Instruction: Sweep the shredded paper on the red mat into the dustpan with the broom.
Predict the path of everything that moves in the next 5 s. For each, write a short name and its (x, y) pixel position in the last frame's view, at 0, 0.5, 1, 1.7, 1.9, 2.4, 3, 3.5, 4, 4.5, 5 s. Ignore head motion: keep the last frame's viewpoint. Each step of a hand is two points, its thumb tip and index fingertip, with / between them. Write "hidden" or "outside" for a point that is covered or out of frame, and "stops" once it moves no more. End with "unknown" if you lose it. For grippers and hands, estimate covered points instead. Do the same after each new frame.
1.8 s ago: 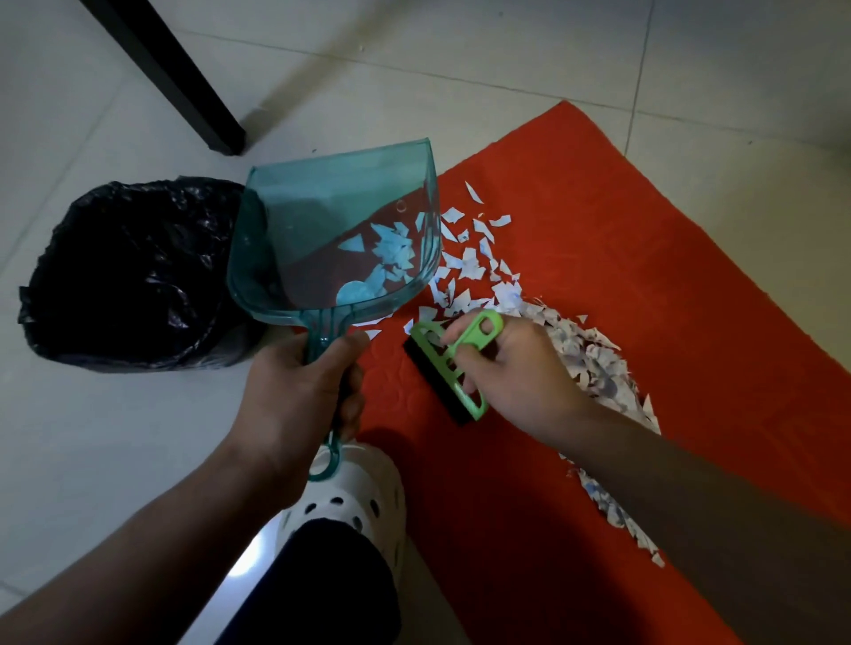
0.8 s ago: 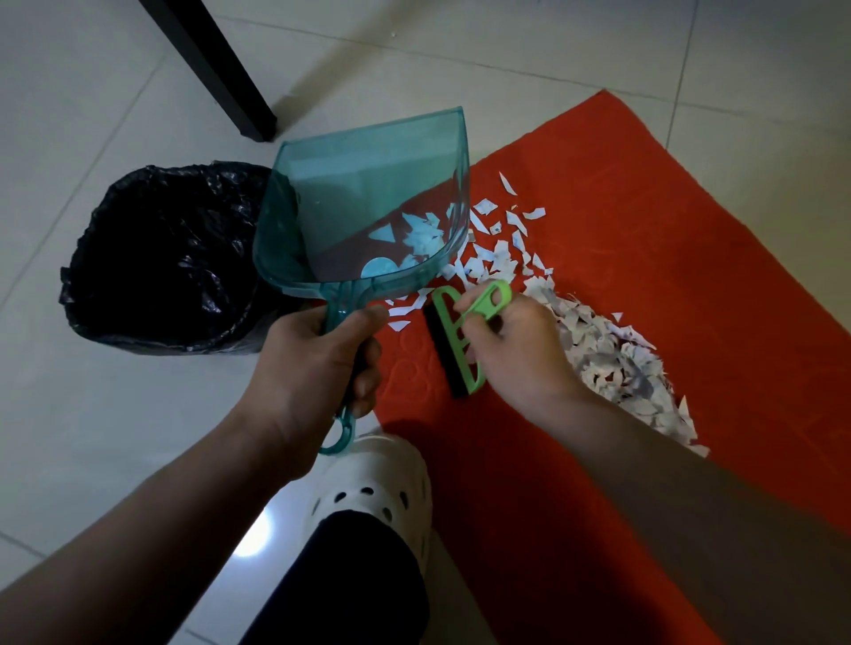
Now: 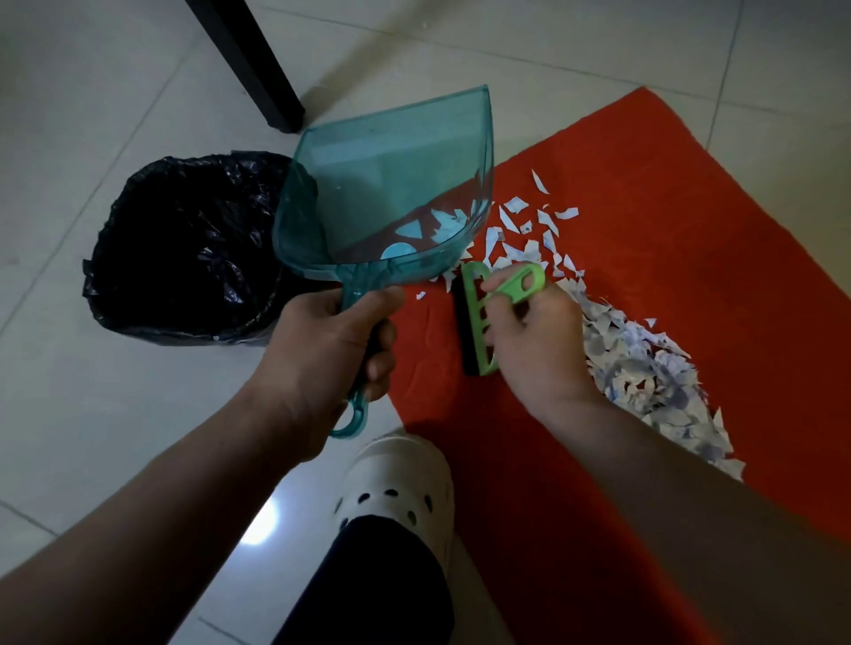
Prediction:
translucent teal dustpan: (386, 202) (386, 198) (364, 176) (361, 181) (372, 183) (395, 198) (409, 210) (412, 215) (409, 232) (404, 239) (414, 241)
small green hand broom: (484, 313) (504, 296) (443, 247) (475, 255) (444, 261) (497, 277) (469, 290) (484, 274) (505, 258) (515, 245) (539, 273)
pile of shredded white paper: (612, 343) (620, 346) (602, 323) (605, 329) (602, 329) (627, 343) (624, 349) (626, 350) (633, 346) (625, 328) (624, 380)
left hand: (402, 291)/(383, 314) (400, 284)/(383, 305) (386, 261)/(382, 277) (384, 264)/(376, 280) (392, 267)/(386, 281) (410, 277)/(404, 283) (421, 277)/(414, 281) (424, 279)/(420, 289) (426, 295)/(421, 302) (421, 303)/(408, 314) (432, 306)/(417, 325)
right hand: (493, 287)/(481, 286) (515, 271)/(503, 270) (463, 234)/(452, 222) (503, 236)/(488, 236) (465, 245)/(452, 237) (527, 260)/(511, 257) (496, 273)/(479, 267) (507, 256)/(491, 255) (528, 242)/(516, 237) (536, 214)/(520, 217) (565, 249)/(552, 251)

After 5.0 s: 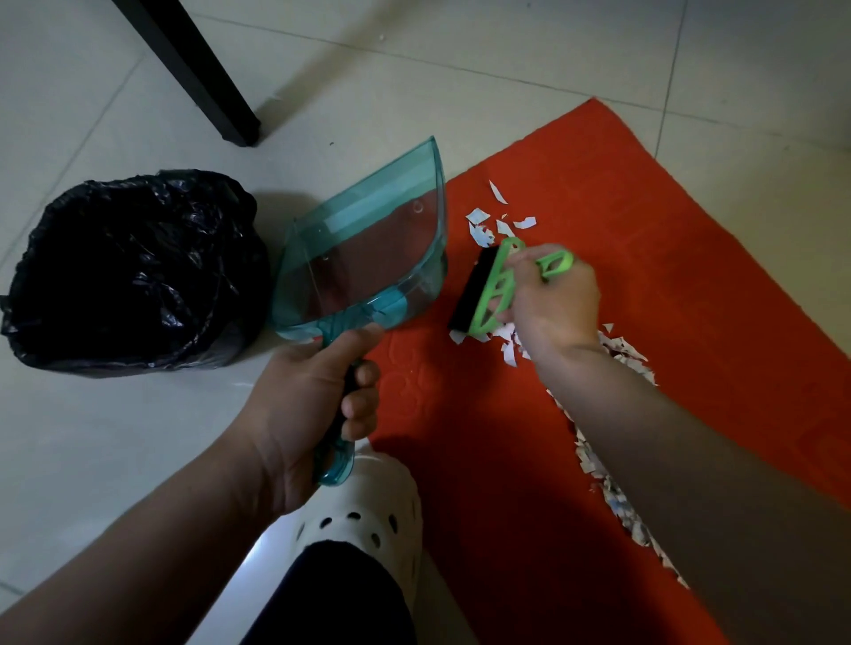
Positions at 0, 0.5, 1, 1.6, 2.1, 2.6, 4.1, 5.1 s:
translucent teal dustpan: (362, 261) (375, 267) (384, 254) (395, 226) (399, 230) (404, 232) (423, 271) (384, 294)
small green hand broom: (496, 285) (516, 308) (536, 203) (512, 211) (516, 210) (525, 212) (581, 317) (467, 337)
pile of shredded white paper: (585, 386) (586, 399) (595, 384) (596, 374) (600, 378) (602, 380) (625, 420) (621, 388)
left hand: (383, 325)/(368, 345) (398, 333)/(382, 355) (402, 319)/(391, 337) (413, 289)/(401, 307) (416, 293)/(406, 310) (422, 296)/(415, 313) (440, 337)/(433, 342) (395, 348)/(382, 377)
right hand: (520, 261)/(507, 263) (537, 277)/(522, 282) (550, 214)/(524, 203) (540, 229)/(507, 220) (544, 220)/(510, 212) (555, 217)/(520, 211) (614, 317)/(579, 322) (493, 312)/(476, 322)

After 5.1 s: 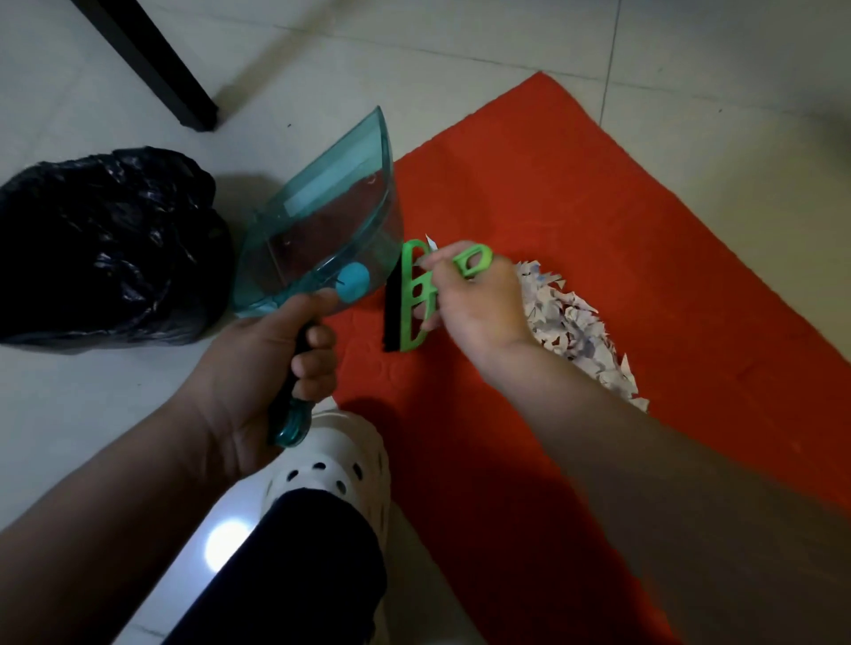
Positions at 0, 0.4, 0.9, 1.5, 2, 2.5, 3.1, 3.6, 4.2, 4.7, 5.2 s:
translucent teal dustpan: (323, 237) (311, 240) (331, 244) (337, 246) (351, 254) (363, 259) (401, 269) (408, 269) (408, 276) (410, 275) (396, 271)
small green hand broom: (418, 290) (451, 303) (455, 275) (444, 286) (470, 254) (484, 289) (510, 307) (530, 323) (536, 329) (541, 343) (513, 318)
pile of shredded white paper: (561, 326) (573, 345) (567, 327) (571, 333) (567, 323) (591, 359) (586, 408) (586, 412) (579, 410) (586, 398) (567, 389)
left hand: (339, 291)/(325, 315) (330, 292)/(316, 318) (347, 300)/(340, 322) (353, 302)/(343, 325) (370, 312)/(358, 332) (380, 318)/(370, 339) (422, 332)/(416, 345) (431, 334)/(424, 335) (425, 344)/(414, 355) (424, 340)/(413, 352) (412, 337)/(403, 343)
right hand: (440, 264)/(425, 275) (464, 274)/(451, 284) (475, 245)/(465, 254) (469, 267)/(456, 269) (497, 237)/(483, 234) (510, 271)/(495, 274) (528, 283)/(516, 286) (555, 294)/(540, 298) (564, 308)/(554, 309) (556, 321)/(545, 319) (535, 291)/(524, 298)

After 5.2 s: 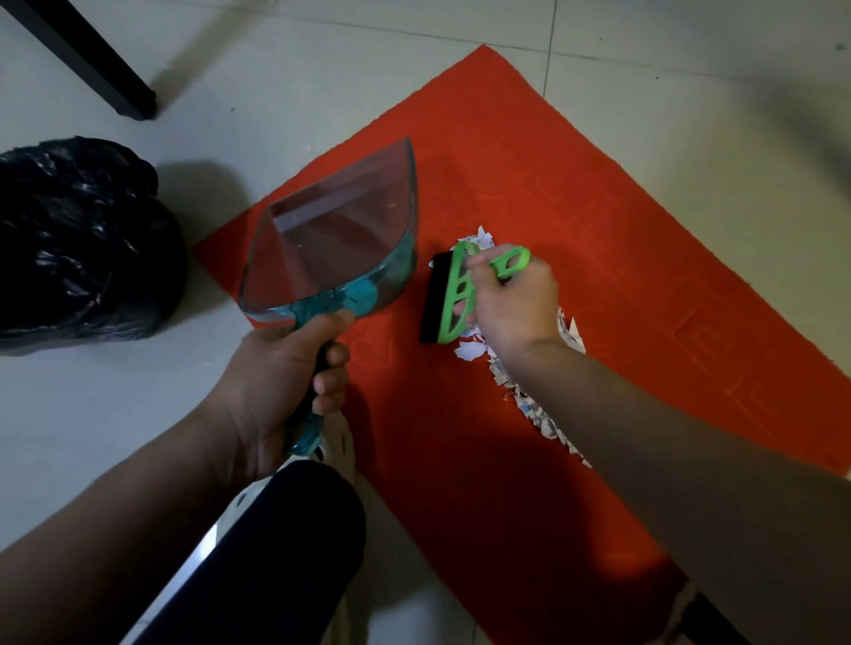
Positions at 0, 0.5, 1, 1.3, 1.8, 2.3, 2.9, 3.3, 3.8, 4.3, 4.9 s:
translucent teal dustpan: (332, 247) (340, 253) (341, 254) (346, 255) (378, 268) (415, 299) (412, 308) (404, 307) (404, 308) (396, 306) (391, 307)
small green hand broom: (459, 289) (469, 309) (463, 285) (455, 315) (501, 354) (639, 418) (616, 439) (590, 392) (601, 423) (623, 426) (564, 374)
pile of shredded white paper: (512, 352) (515, 353) (512, 353) (517, 349) (518, 317) (540, 353) (532, 343) (527, 332) (526, 334) (524, 336) (514, 325)
left hand: (354, 311)/(346, 317) (361, 317)/(351, 329) (361, 317)/(356, 325) (367, 319)/(353, 334) (394, 336)/(378, 357) (429, 374)/(408, 403) (427, 387)/(400, 435) (419, 385)/(392, 432) (418, 387)/(391, 434) (411, 385)/(388, 427) (407, 385)/(381, 429)
right hand: (477, 261)/(468, 269) (485, 293)/(471, 294) (483, 247)/(475, 272) (472, 300)/(458, 295) (517, 342)/(498, 339) (663, 400)/(650, 409) (618, 406)/(612, 414) (603, 365)/(599, 375) (599, 391)/(598, 401) (634, 409)/(626, 417) (577, 356)/(573, 360)

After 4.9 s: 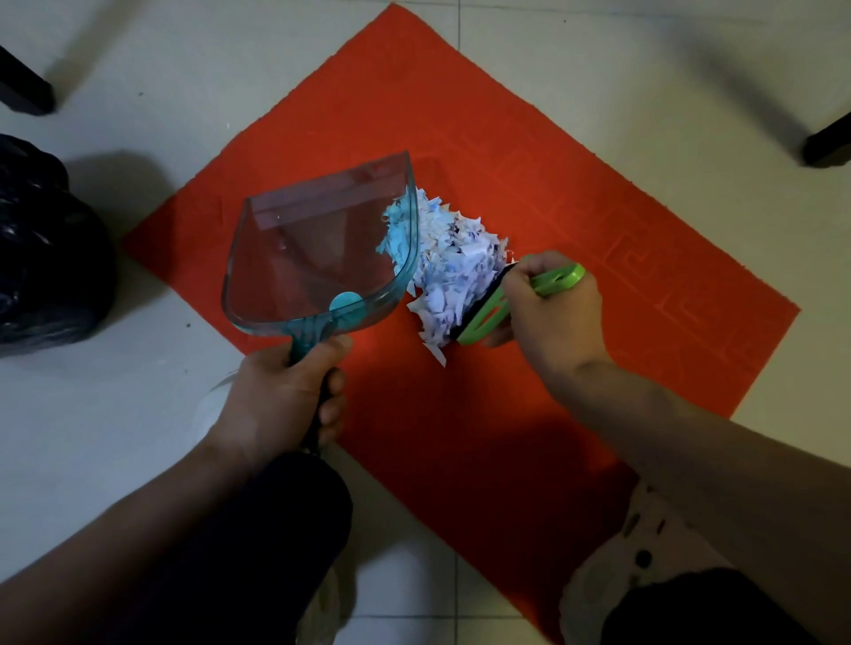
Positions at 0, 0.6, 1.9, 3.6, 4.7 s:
translucent teal dustpan: (322, 258) (315, 256) (315, 262) hidden (351, 384)
small green hand broom: (500, 303) (496, 315) (526, 314) (503, 344) (495, 298)
pile of shredded white paper: (447, 263) (448, 264) (446, 263) (432, 262) (428, 262)
right hand: (509, 284)/(506, 288) (497, 289)/(497, 297) (541, 296)/(533, 307) (515, 332)/(509, 328) (502, 298)/(491, 291)

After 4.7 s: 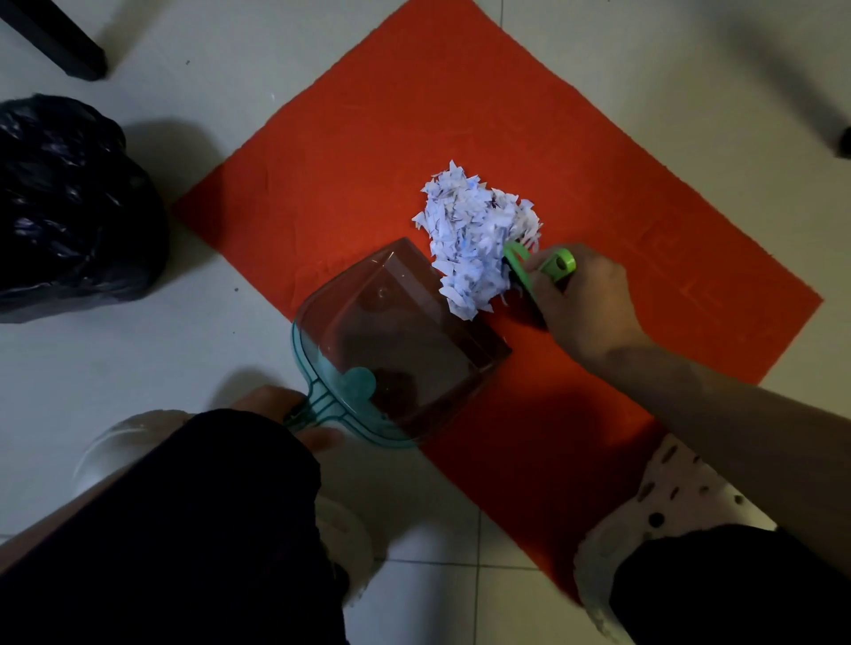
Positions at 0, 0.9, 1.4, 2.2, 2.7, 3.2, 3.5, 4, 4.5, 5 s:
translucent teal dustpan: (391, 350) (395, 346) (393, 344) (397, 342) (399, 342) (396, 339) (396, 335) (397, 333) stops
small green hand broom: (533, 274) (530, 296) (517, 305) (563, 297) (555, 282) (538, 244) (556, 260) (519, 281) (487, 296) (490, 272)
pile of shredded white paper: (473, 237) (454, 249) (454, 248) (458, 248) (458, 248) (455, 247) (452, 250) (442, 252) (435, 254) (434, 253)
left hand: (345, 429)/(317, 415) (349, 418)/(314, 421) (351, 409)/(314, 421) (357, 402)/(313, 417) (359, 403)/(317, 419) (358, 399)/(318, 417) (358, 398)/(315, 416) (353, 397)/(316, 412) (352, 397)/(316, 413) (346, 393)/(313, 409)
right hand: (540, 274)/(529, 267) (539, 282)/(524, 278) (526, 295)/(514, 290) (570, 284)/(559, 279) (567, 274)/(553, 267) (548, 243)/(533, 239) (568, 239)/(553, 237) (530, 267)/(515, 264) (497, 288)/(482, 285) (497, 281)/(482, 274)

